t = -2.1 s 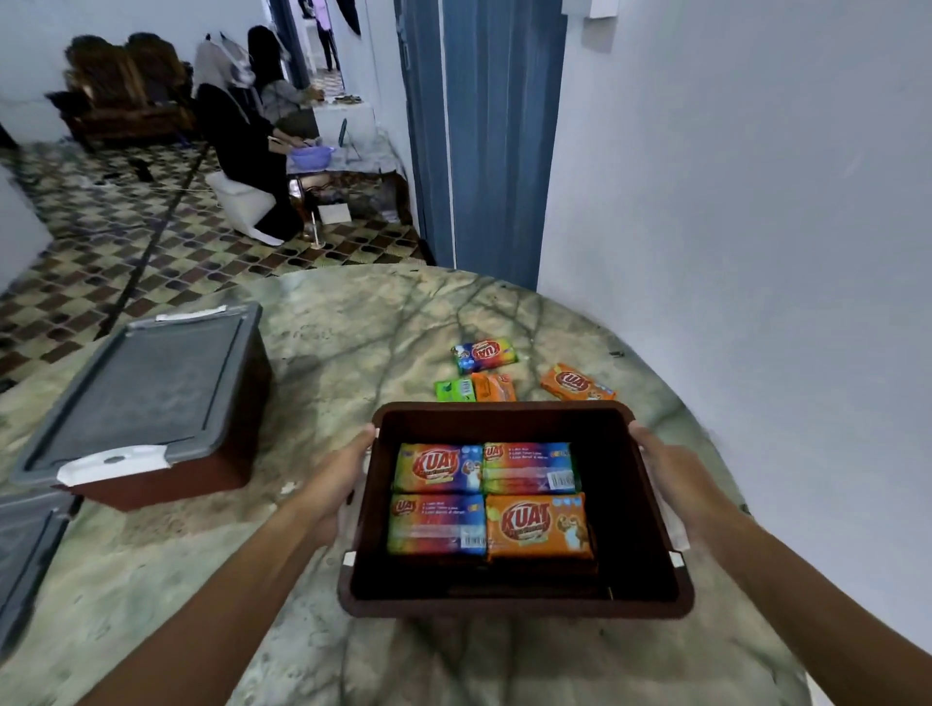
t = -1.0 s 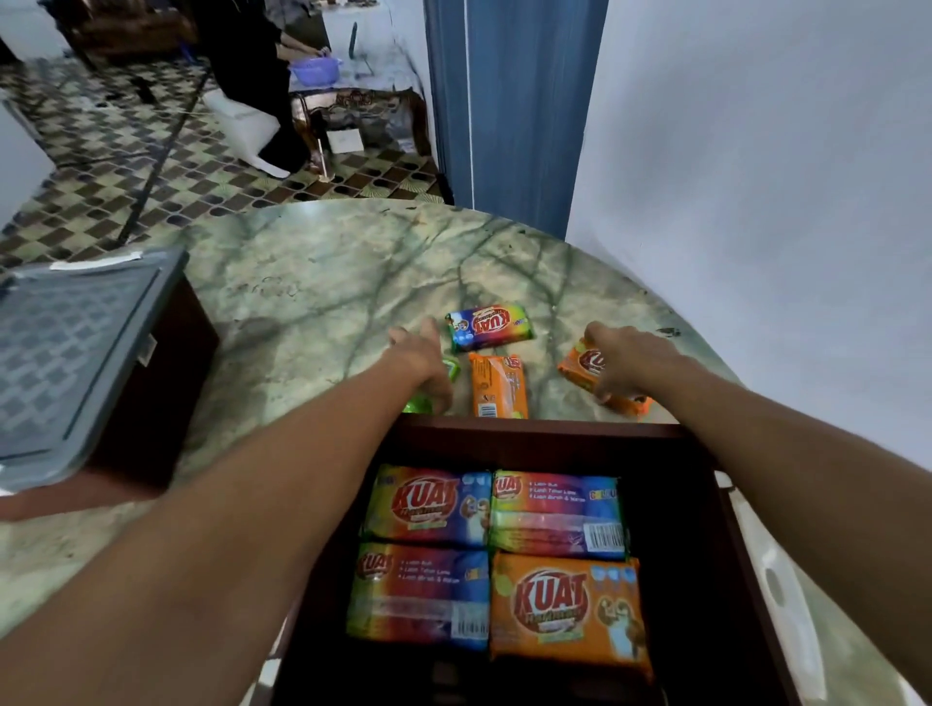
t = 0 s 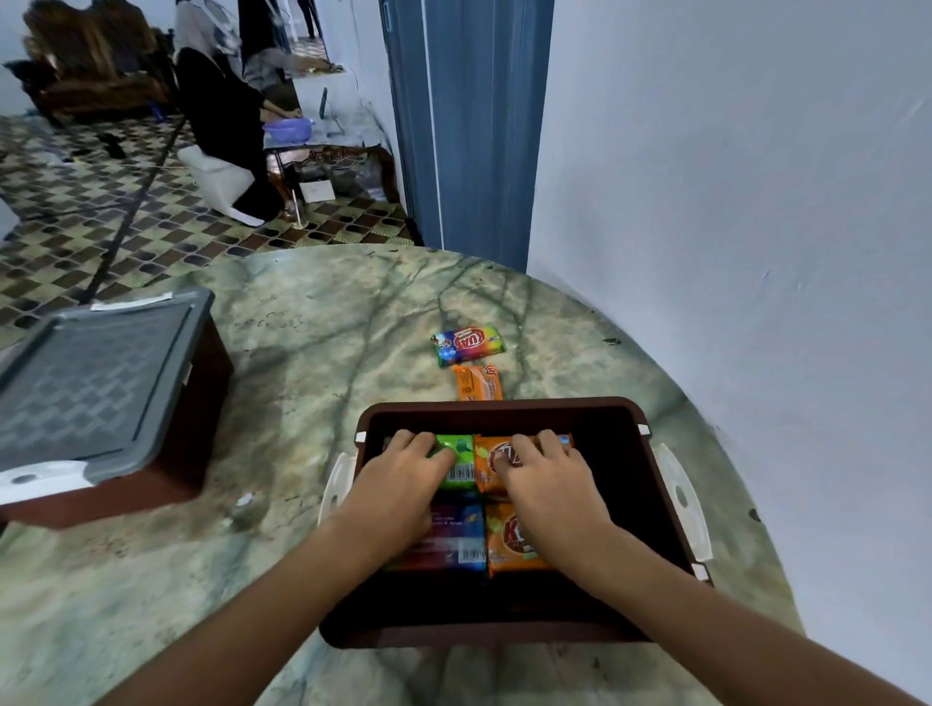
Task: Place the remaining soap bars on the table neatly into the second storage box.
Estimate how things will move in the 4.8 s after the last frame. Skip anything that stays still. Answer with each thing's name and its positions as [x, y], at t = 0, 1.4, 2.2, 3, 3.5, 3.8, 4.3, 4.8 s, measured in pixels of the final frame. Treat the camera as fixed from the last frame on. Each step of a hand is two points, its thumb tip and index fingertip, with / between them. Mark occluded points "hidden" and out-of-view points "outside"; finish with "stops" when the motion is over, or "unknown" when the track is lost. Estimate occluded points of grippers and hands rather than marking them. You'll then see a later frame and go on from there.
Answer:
brown storage box with soap bars: [510, 524] [510, 524] [510, 524] [510, 524] [510, 524] [510, 524] [408, 596] outside
green soap bar: [437, 460] [430, 464] [428, 463] [428, 463] [428, 463] [428, 463] [304, 542] outside
orange soap bar: [521, 463] [526, 464] [528, 460] [528, 460] [528, 460] [528, 460] [411, 530] outside
orange soap bar: [478, 383] [478, 383] [482, 394] [548, 467] [526, 522] [540, 519] [432, 600] outside
rainbow-wrapped soap bar: [469, 344] [469, 344] [474, 343] [456, 457] [432, 526] [429, 527] [300, 628] outside
left hand: [410, 503]/[445, 463] [462, 576]/[470, 445] [467, 358]/[481, 334] [435, 500]/[464, 441] [421, 566]/[451, 511] [357, 443]/[339, 438] [181, 563]/[213, 605] outside
right hand: [518, 490]/[499, 445] [532, 515]/[549, 462] [476, 391]/[445, 404] [552, 517]/[526, 435] [529, 583]/[517, 524] [665, 428]/[675, 440] [543, 494]/[536, 544] outside

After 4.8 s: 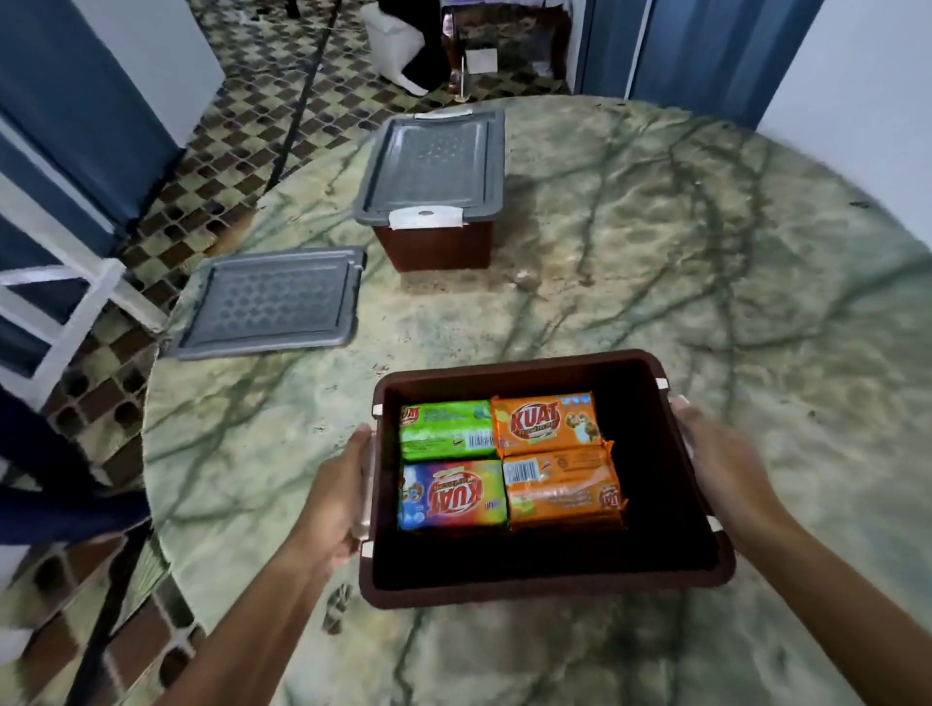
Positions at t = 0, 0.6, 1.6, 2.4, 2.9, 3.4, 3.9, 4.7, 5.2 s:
brown storage box with soap bars: [539, 477] [537, 498] [528, 508] stops
orange soap bar: [546, 424] [553, 443] stops
orange soap bar: [562, 485] [566, 506] stops
rainbow-wrapped soap bar: [451, 493] [453, 514] stops
left hand: [365, 423]/[403, 445] [378, 442]/[409, 474] [514, 572]/[524, 438] [515, 581]/[524, 444] [563, 507]/[582, 468] [442, 592]/[479, 459] [479, 520]/[477, 434] [484, 560]/[488, 428] [459, 554]/[484, 437]
right hand: [678, 391]/[648, 432] [688, 424]/[687, 491] [581, 434]/[590, 426] [620, 434]/[582, 475] [606, 441]/[571, 467] [549, 577]/[498, 441] [513, 578]/[482, 442] [523, 424]/[560, 415] [526, 555]/[530, 443]

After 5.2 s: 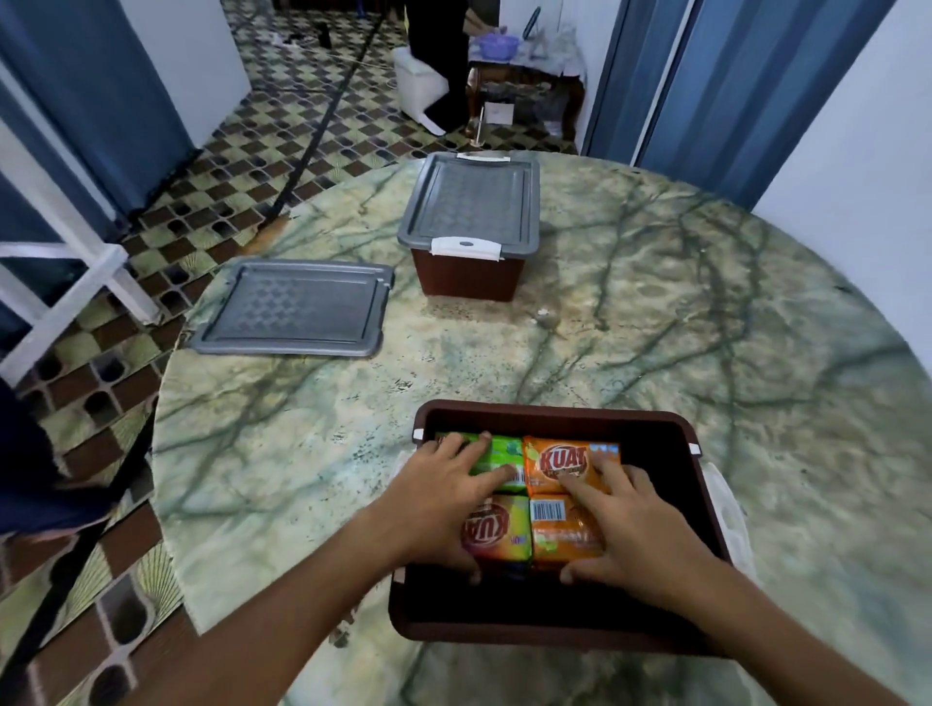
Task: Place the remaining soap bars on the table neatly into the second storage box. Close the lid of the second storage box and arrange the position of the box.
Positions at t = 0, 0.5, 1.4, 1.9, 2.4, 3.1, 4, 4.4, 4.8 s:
brown storage box with soap bars: [561, 524] [567, 527] [350, 427] [353, 372] [432, 358] [377, 319] stops
green soap bar: [481, 460] [477, 462] [366, 344] [406, 318] [501, 327] [503, 341] [503, 341] [503, 341] hidden
orange soap bar: [571, 466] [573, 466] [420, 397] [412, 367] [480, 380] [437, 341] [437, 341] [437, 341] hidden
orange soap bar: [578, 528] [583, 528] [397, 451] [392, 418] [463, 418] [459, 415] [459, 415] [459, 415] hidden
rainbow-wrapped soap bar: [481, 527] [477, 524] [320, 381] [359, 336] [453, 331] [456, 347] [456, 347] [456, 347] hidden
gray plastic lid: [296, 307] [296, 307] [296, 307] [296, 307] [296, 307] [296, 307] [297, 313] [322, 193] [457, 338]
left hand: [485, 568]/[515, 457] [409, 447]/[437, 473] [326, 300]/[330, 329] [403, 276]/[393, 295] [511, 280]/[497, 297] [434, 239]/[430, 246] [247, 281]/[242, 267] [293, 119]/[298, 109] [488, 262]/[505, 246]
right hand: [552, 574]/[556, 467] [700, 464]/[669, 499] [519, 462]/[487, 468] [466, 454]/[436, 444] [504, 494]/[490, 487] [476, 321]/[524, 328] [337, 305]/[362, 293] [347, 199]/[385, 192] [441, 402]/[488, 423]

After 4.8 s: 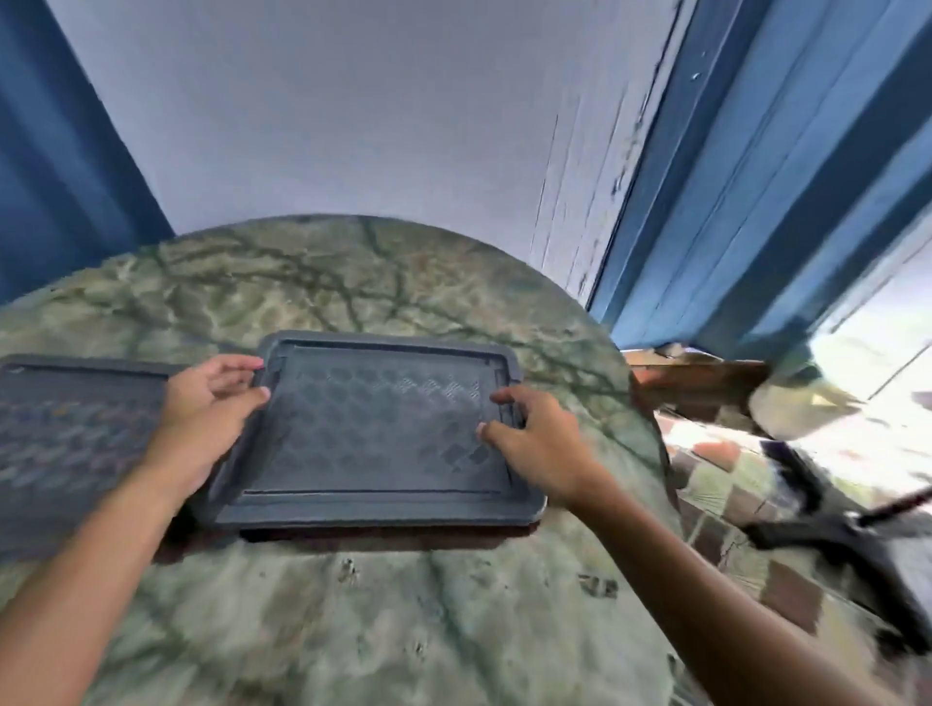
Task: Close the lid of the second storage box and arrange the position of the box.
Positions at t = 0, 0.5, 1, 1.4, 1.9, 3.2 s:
brown storage box with soap bars: [382, 473] [382, 473] [382, 473] [382, 473] [414, 483] [368, 480]
gray plastic lid: [382, 426] [396, 448] [403, 447] [402, 447] [414, 450] [370, 450]
left hand: [269, 394]/[269, 364] [279, 434]/[293, 411] [287, 430]/[271, 426] [308, 438]/[285, 402] [310, 436]/[287, 395] outside
right hand: [478, 422]/[489, 393] [507, 443]/[508, 440] [521, 459]/[520, 445] [478, 447]/[523, 408] [458, 469]/[526, 407] [179, 418]/[225, 389]

